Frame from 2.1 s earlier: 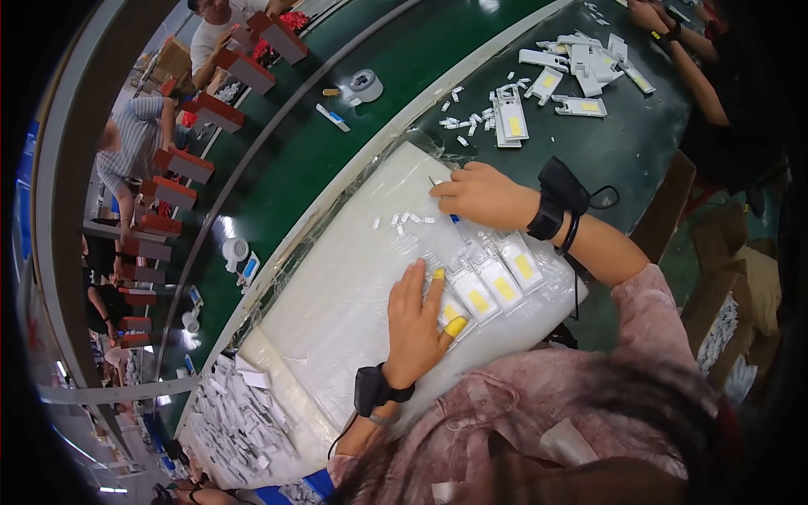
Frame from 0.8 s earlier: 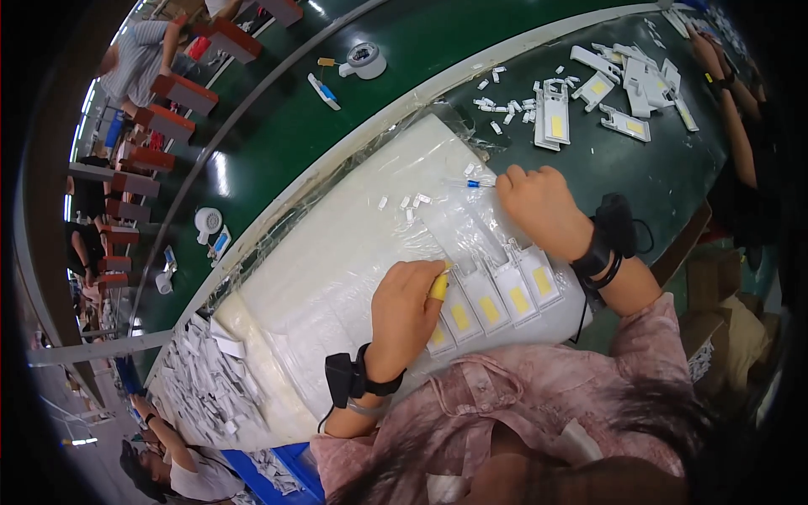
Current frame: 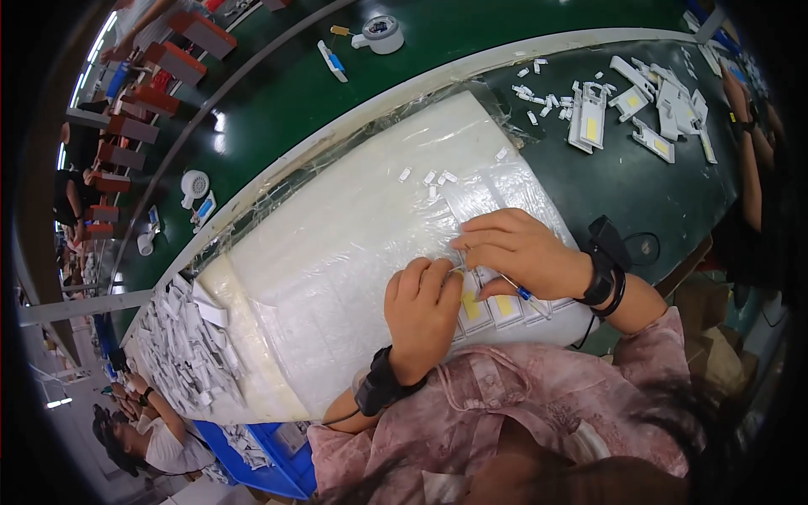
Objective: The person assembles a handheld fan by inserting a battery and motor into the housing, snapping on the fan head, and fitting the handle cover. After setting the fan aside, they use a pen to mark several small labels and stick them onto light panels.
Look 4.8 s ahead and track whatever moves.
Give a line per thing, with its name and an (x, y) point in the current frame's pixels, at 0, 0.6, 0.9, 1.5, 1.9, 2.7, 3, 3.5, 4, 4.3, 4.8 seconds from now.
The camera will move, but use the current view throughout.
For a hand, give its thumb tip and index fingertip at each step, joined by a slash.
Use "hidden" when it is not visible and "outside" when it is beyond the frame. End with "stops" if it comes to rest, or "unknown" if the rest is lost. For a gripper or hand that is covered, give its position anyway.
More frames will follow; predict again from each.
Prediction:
blue and clear pen tool: (523, 293) (525, 291) (526, 292) (543, 250) (523, 226) (503, 239) (500, 247) (497, 254) (503, 236) (503, 231) (498, 238)
left hand: (449, 295)/(457, 277) (452, 296)/(454, 280) (447, 294)/(453, 275) (480, 310)/(463, 273) (489, 321)/(462, 275) (489, 324)/(463, 276) (489, 324)/(463, 275) (490, 324)/(462, 275) (468, 305)/(460, 271) (458, 285)/(460, 267) (459, 289)/(463, 265)
right hand: (485, 292)/(475, 266) (488, 293)/(470, 264) (488, 293)/(465, 259) (487, 262)/(480, 273) (485, 258)/(487, 259) (477, 261)/(483, 257) (476, 264)/(481, 258) (473, 268)/(481, 264) (479, 255)/(481, 259) (479, 251)/(482, 252) (474, 258)/(480, 255)

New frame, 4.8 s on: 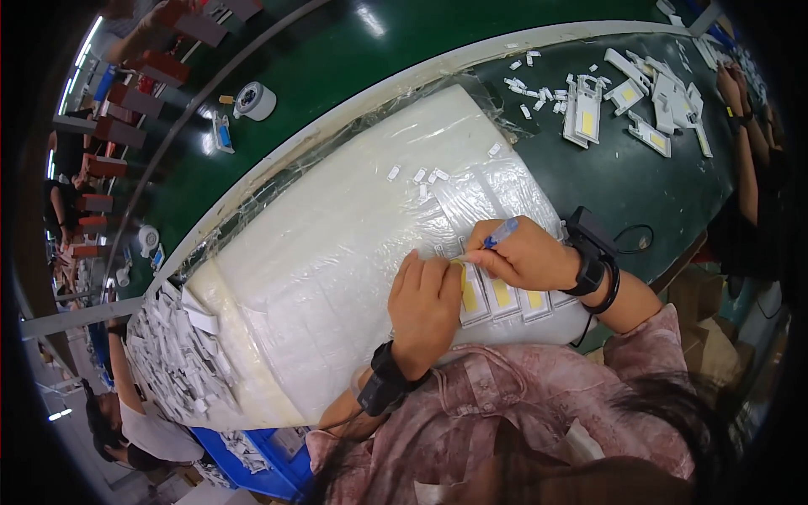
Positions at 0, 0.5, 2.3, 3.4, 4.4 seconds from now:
blue and clear pen tool: (495, 237) (495, 241) (494, 235) (489, 245) (521, 239)
right hand: (470, 259)/(476, 255) (469, 262)/(475, 257) (469, 260)/(474, 255) (466, 266)/(472, 258) (493, 254)/(490, 256)

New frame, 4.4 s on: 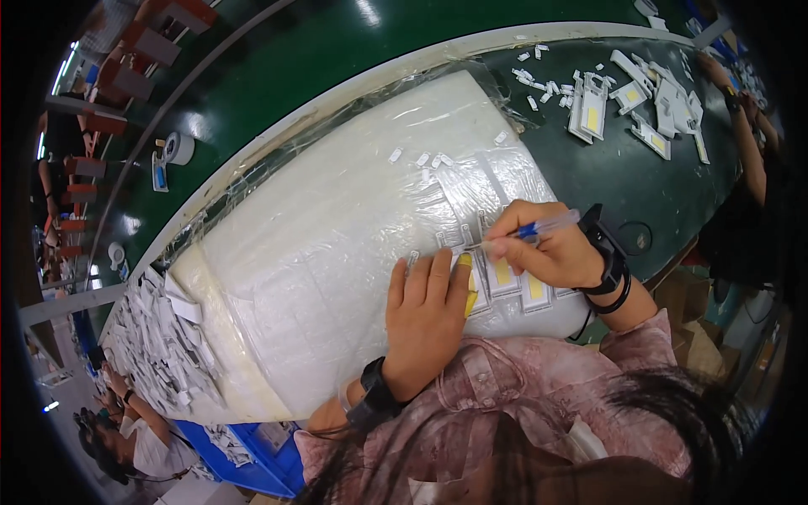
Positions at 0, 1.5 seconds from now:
blue and clear pen tool: (529, 230) (490, 239)
right hand: (499, 244)/(496, 247) (465, 251)/(468, 253)

